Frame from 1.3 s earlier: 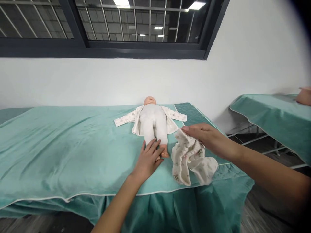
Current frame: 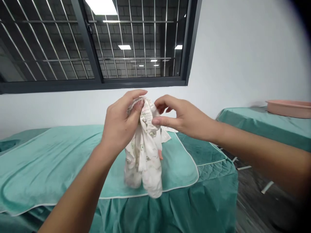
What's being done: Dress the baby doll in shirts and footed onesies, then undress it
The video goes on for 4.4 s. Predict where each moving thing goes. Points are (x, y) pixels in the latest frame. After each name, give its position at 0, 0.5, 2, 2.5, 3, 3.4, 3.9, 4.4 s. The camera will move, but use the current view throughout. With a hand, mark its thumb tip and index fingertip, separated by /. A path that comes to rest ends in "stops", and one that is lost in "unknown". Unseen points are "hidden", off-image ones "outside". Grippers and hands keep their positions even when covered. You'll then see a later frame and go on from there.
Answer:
white printed baby pants: (144, 146) (140, 157) (158, 153) (156, 155) (153, 159) (156, 159) (155, 168) (155, 160)
left hand: (141, 104)/(146, 95) (145, 124)/(146, 127) (159, 152)/(160, 152) (154, 142)/(158, 139) (153, 140)/(156, 137) (160, 148)/(161, 146) (160, 155)/(160, 155) (161, 151)/(163, 147)
right hand: (153, 120)/(154, 113) (148, 144)/(148, 138) (160, 124)/(155, 129) (158, 133)/(153, 132) (157, 149)/(152, 149) (163, 142)/(159, 142) (161, 153)/(160, 150) (167, 143)/(165, 142)

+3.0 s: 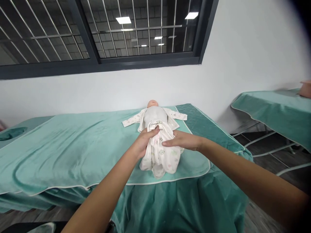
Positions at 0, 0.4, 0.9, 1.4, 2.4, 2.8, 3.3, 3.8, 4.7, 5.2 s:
white printed baby pants: (160, 150) (162, 150) (162, 157) (161, 150) (159, 140) (158, 138) (157, 133) (158, 133) (156, 138) (159, 135)
left hand: (160, 129)/(163, 126) (168, 138)/(169, 136) (167, 145)/(167, 145) (169, 141)/(171, 136) (162, 130)/(163, 121) (157, 124)/(157, 120) (156, 120)/(155, 118) (157, 125)/(156, 120) (152, 121)/(153, 125) (157, 130)/(155, 125)
right hand: (165, 141)/(158, 139) (171, 132)/(166, 131) (168, 142)/(167, 139) (175, 132)/(172, 131) (174, 124)/(173, 126) (170, 124)/(171, 124) (158, 123)/(157, 122) (158, 121)/(158, 121) (155, 132)/(150, 124) (159, 124)/(156, 124)

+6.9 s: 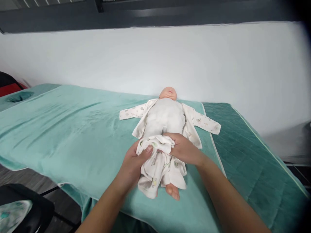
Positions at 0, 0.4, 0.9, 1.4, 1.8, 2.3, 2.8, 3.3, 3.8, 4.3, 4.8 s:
white printed baby pants: (159, 164) (163, 181) (162, 191) (158, 185) (159, 180) (154, 168) (158, 163) (161, 157) (161, 160) stops
left hand: (153, 147)/(156, 142) (152, 176)/(153, 163) (149, 210)/(150, 197) (140, 187)/(141, 189) (148, 195)/(149, 173) (141, 147)/(141, 143) (143, 172)/(141, 178) (140, 152)/(139, 155) (136, 154)/(138, 161) (139, 116)/(138, 117) (132, 112)/(131, 116)
right hand: (160, 150)/(161, 148) (163, 159)/(161, 159) (162, 167)/(161, 167) (159, 169)/(165, 167) (160, 162)/(166, 163) (161, 168)/(158, 159) (162, 147)/(158, 147) (163, 143)/(163, 143) (161, 147)/(160, 144) (181, 125)/(177, 127) (186, 128)/(189, 129)

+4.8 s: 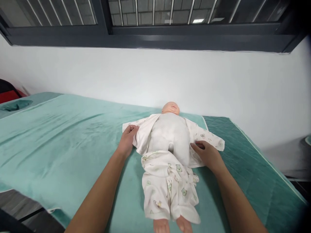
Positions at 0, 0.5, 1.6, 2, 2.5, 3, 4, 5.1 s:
white printed baby pants: (169, 184) (169, 184) (169, 187) (168, 191) (168, 193) (169, 183) (169, 172) (169, 172)
left hand: (138, 127)/(136, 130) (132, 128)/(130, 129) (154, 161)/(158, 160) (153, 169)/(155, 167) (154, 168)/(154, 167) (155, 154)/(152, 154) (155, 140)/(153, 144) (153, 139)/(153, 139)
right hand: (192, 143)/(194, 144) (195, 142)/(196, 143) (181, 157)/(183, 159) (175, 168)/(183, 171) (176, 181)/(178, 177) (182, 157)/(183, 159) (185, 135)/(186, 139) (188, 143)/(189, 141)

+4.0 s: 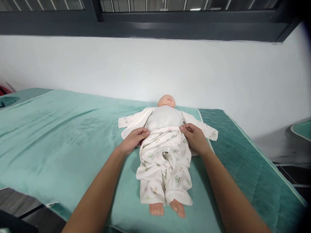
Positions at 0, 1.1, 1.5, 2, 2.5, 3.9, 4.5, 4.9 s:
left hand: (151, 133)/(149, 137) (149, 133)/(150, 133) (150, 140)/(153, 136) (149, 139)/(149, 137) (151, 132)/(151, 131) (153, 127)/(156, 122) (151, 126)/(156, 120) (151, 125)/(155, 120)
right hand: (180, 127)/(181, 131) (183, 134)/(184, 133) (180, 140)/(183, 138) (184, 144)/(182, 143) (183, 135)/(184, 137) (182, 132)/(181, 129) (180, 144)/(173, 135) (191, 157)/(180, 153)

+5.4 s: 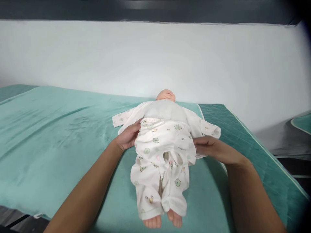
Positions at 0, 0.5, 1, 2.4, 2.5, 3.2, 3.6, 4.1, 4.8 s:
white printed baby pants: (163, 163) (162, 169) (161, 172) (162, 162) stops
baby doll: (165, 115) (157, 113) stops
left hand: (147, 124)/(152, 119) (146, 130)/(148, 127) (153, 134)/(154, 128) (148, 114)/(145, 118) (148, 115)/(146, 119) (147, 117)/(144, 122) (147, 121)/(146, 124) (146, 126)/(147, 124) (145, 125)/(145, 127)
right hand: (193, 147)/(191, 152) (182, 135)/(184, 134) (177, 136)/(179, 135) (181, 118)/(186, 118) (179, 119)/(184, 119) (182, 126)/(186, 122) (179, 129)/(183, 131) (181, 133)/(180, 131) (182, 139)/(179, 135)

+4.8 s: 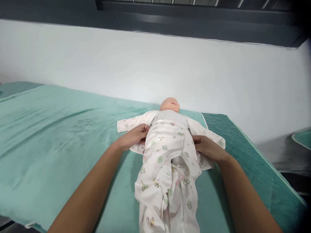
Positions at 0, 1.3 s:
left hand: (152, 132)/(151, 134) (153, 137)/(157, 135)
right hand: (189, 149)/(186, 145) (186, 144)/(179, 140)

